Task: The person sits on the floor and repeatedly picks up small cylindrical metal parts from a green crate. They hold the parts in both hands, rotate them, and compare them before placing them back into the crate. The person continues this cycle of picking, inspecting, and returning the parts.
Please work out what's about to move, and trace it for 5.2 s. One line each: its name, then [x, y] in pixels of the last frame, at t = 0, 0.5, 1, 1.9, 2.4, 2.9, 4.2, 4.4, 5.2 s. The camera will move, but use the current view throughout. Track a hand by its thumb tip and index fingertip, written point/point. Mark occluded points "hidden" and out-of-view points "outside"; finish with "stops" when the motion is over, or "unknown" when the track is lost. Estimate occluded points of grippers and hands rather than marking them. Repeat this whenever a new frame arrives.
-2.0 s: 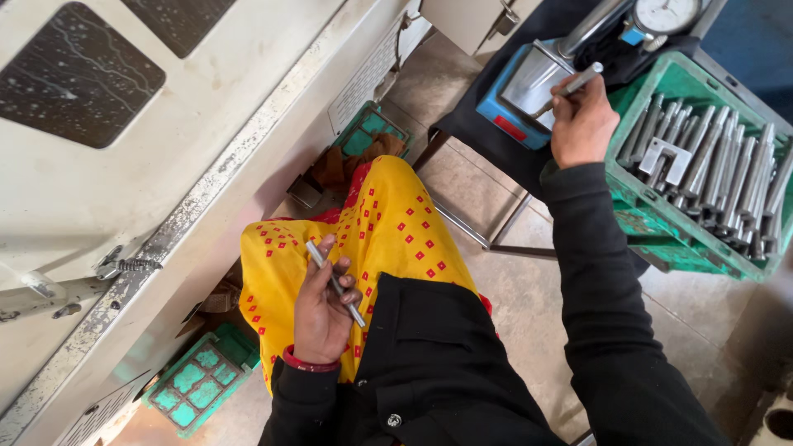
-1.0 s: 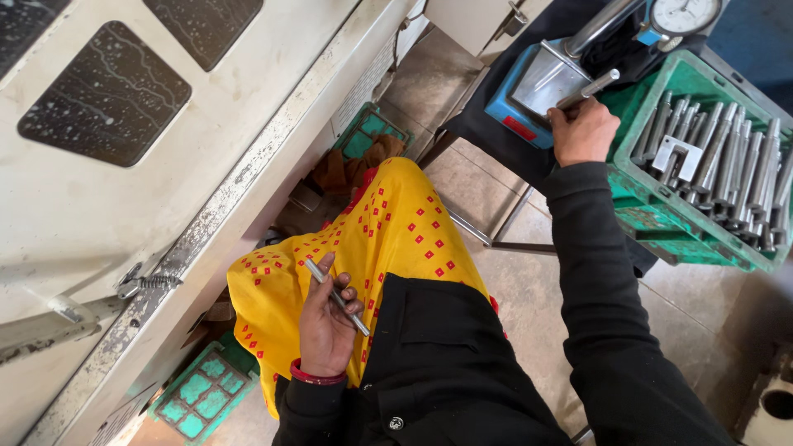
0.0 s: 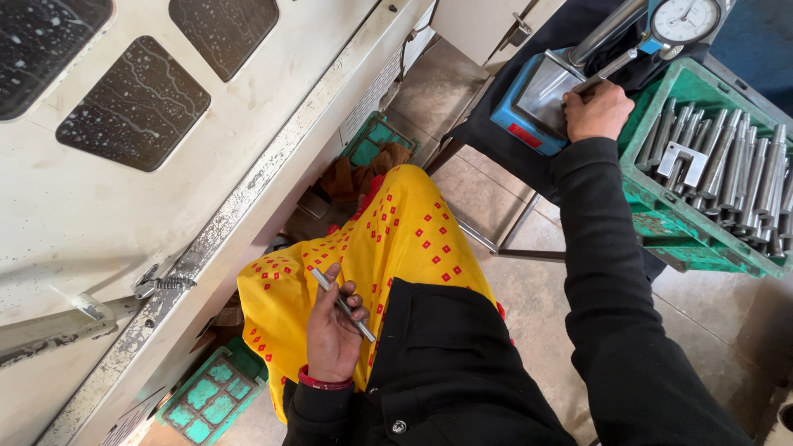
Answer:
steel cylindrical rod: [601, 76] [600, 76] [599, 75] [590, 94] [599, 78] [603, 76] [346, 290] [355, 287] [352, 296]
steel cylindrical rod: [343, 305] [344, 305] [347, 306] [345, 306] [345, 305] [349, 305] [362, 288] [371, 288] [589, 103]
left hand: [330, 287]/[336, 267] [330, 287]/[337, 269] [332, 288]/[339, 268] [332, 288]/[338, 269] [334, 289]/[339, 269] [337, 287]/[342, 269] [332, 274]/[344, 259] [348, 272]/[359, 258] [336, 278]/[349, 269]
right hand: [567, 95]/[581, 96] [566, 96]/[580, 95] [564, 97]/[580, 95] [556, 114]/[574, 116] [564, 99]/[580, 99] [569, 94]/[580, 96] [361, 295]/[363, 278] [372, 306]/[371, 283] [571, 108]/[576, 106]

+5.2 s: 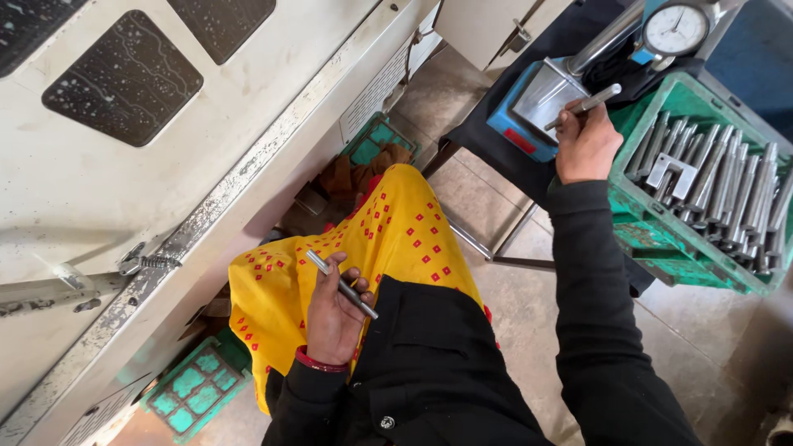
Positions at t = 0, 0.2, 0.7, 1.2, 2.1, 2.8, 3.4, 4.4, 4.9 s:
steel cylindrical rod: [584, 107] [575, 108] [577, 111] [589, 98] [599, 86] [596, 84] [594, 87] [513, 125] [561, 103]
right hand: [567, 111]/[571, 109] [558, 115]/[567, 113] [547, 128]/[558, 124] [555, 117]/[564, 112] [563, 105]/[570, 102] [562, 104]/[569, 102] [558, 107]/[572, 104] [510, 127]/[521, 116] [545, 100]/[550, 105]

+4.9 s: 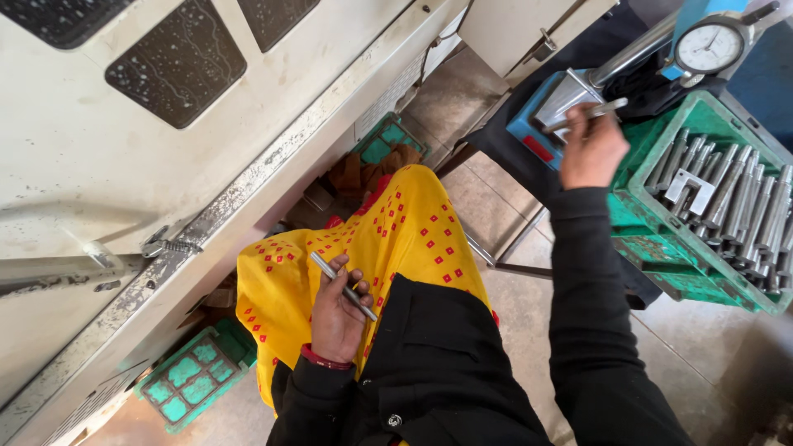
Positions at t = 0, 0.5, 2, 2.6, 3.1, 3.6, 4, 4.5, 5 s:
steel cylindrical rod: [343, 286] [344, 288] [347, 290] [348, 290] [351, 285] [351, 275] [370, 312] [346, 275] [352, 292]
steel cylindrical rod: [585, 115] [610, 121] [623, 97] [624, 95] [610, 98] [376, 265] [400, 300] [372, 272] [352, 274]
left hand: [340, 274]/[343, 262] [340, 274]/[344, 262] [342, 275]/[348, 263] [343, 276]/[347, 264] [340, 271]/[354, 253] [355, 284]/[355, 258] [370, 312]/[381, 288] [342, 269]/[344, 252] [342, 273]/[360, 256]
right hand: [569, 111]/[573, 116] [577, 133]/[587, 129] [584, 114]/[595, 110] [585, 111]/[595, 108] [572, 109]/[577, 111] [379, 284]/[372, 266] [395, 289]/[379, 270] [366, 262]/[358, 261] [366, 275]/[354, 268]

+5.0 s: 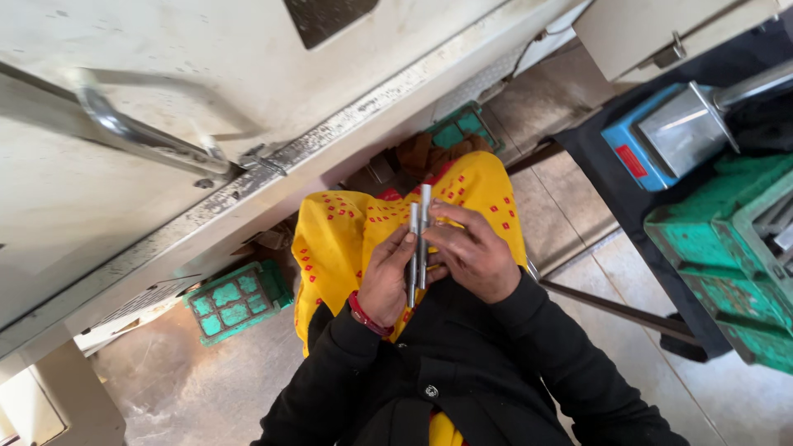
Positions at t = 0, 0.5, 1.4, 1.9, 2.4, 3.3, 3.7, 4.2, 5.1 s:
steel cylindrical rod: [413, 255] [448, 252] outside hidden hidden [439, 259] [443, 259] [436, 260] [438, 271]
steel cylindrical rod: [424, 235] [458, 254] outside [662, 258] [496, 260] [471, 252] [471, 266] [471, 261] [463, 269]
U-shaped metal snap gauge: outside outside [738, 256] [696, 260] [443, 253] [430, 268] [436, 268] [438, 268] [443, 257]
left hand: [409, 233]/[429, 222] [452, 255]/[462, 248] [478, 278]/[486, 263] [474, 260]/[485, 266] [426, 237]/[448, 245] [426, 246]/[442, 242] [430, 247]/[446, 247] [429, 246]/[448, 246] [432, 256]/[447, 249]
right hand: [436, 241]/[428, 229] [460, 244]/[441, 235] [781, 257]/outside [669, 264]/[678, 259] [474, 241]/[468, 231] [448, 266]/[449, 250] [458, 267]/[451, 269] [458, 269]/[451, 270] [428, 296]/[443, 271]

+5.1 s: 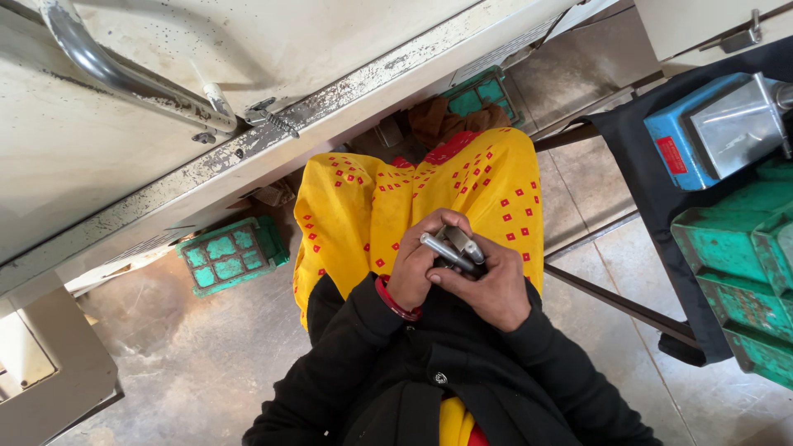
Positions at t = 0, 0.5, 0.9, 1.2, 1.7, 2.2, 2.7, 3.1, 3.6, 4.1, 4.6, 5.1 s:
steel cylindrical rod: [446, 251] [435, 246] [431, 240] [430, 244] [427, 231] [431, 238] [475, 291] [449, 244] [453, 258] [451, 247] [448, 265] [423, 237]
steel cylindrical rod: [472, 253] [460, 250] [470, 249] [470, 250] [460, 261] [459, 256] [513, 320] [470, 248] [487, 254] [463, 243] [470, 250] [472, 240]
U-shaped metal snap gauge: [454, 238] [444, 238] [442, 241] [441, 245] [444, 236] [446, 241] [375, 212] [418, 235] [409, 245] [412, 261] [396, 242] [378, 234]
left hand: [443, 235]/[460, 230] [438, 232]/[452, 227] [410, 212]/[453, 224] [404, 207]/[453, 231] [419, 229]/[451, 219] [427, 248]/[452, 234] [359, 198]/[395, 201] [437, 231]/[446, 218] [435, 240]/[452, 227] [445, 248]/[442, 229] [427, 233]/[423, 219] [374, 215]/[403, 205]
right hand: [433, 276]/[451, 252] [441, 272]/[448, 255] [449, 262]/[444, 264] [446, 260]/[442, 260] [445, 254]/[438, 267] [439, 260]/[439, 281] [460, 287]/[456, 309] [459, 249]/[439, 268] [478, 247]/[439, 256] [437, 262]/[440, 239] [457, 257]/[433, 250] [455, 252]/[437, 244]

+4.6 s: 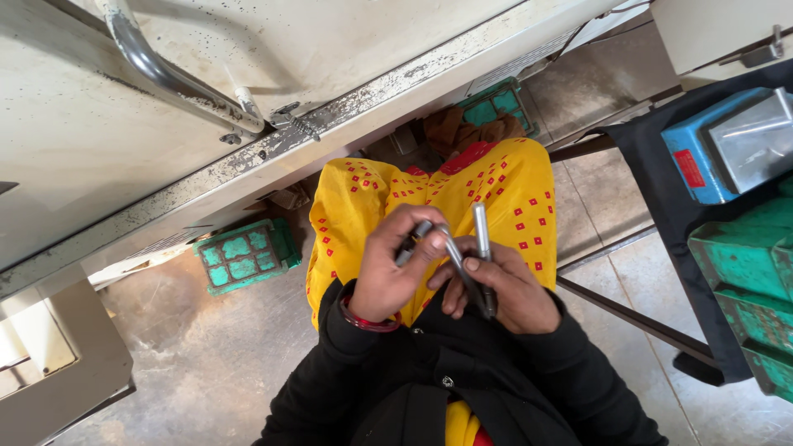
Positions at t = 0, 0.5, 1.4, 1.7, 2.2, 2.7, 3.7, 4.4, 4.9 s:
steel cylindrical rod: [462, 268] [438, 239] [459, 232] [446, 226] [434, 247] [425, 255] [428, 269] [421, 282] [439, 251]
steel cylindrical rod: [484, 254] [487, 244] [491, 234] [484, 237] [476, 246] [463, 258] [468, 279] [447, 303] [465, 266]
U-shaped metal snap gauge: [413, 242] [395, 233] [435, 244] [432, 250] [439, 247] [432, 256] [446, 259] [447, 271] [448, 255]
left hand: [443, 234]/[440, 221] [392, 214]/[420, 206] [435, 229]/[439, 203] [425, 218]/[443, 218] [429, 222]/[451, 231] [421, 229]/[442, 237] [436, 231]/[453, 249] [452, 232]/[447, 265] [433, 249]/[461, 244]
right hand: [471, 260]/[447, 253] [469, 255]/[451, 247] [457, 253]/[463, 241] [468, 252]/[461, 239] [462, 261]/[459, 267] [448, 269]/[455, 266] [428, 296]/[446, 283] [420, 303]/[436, 286] [444, 274]/[450, 301]

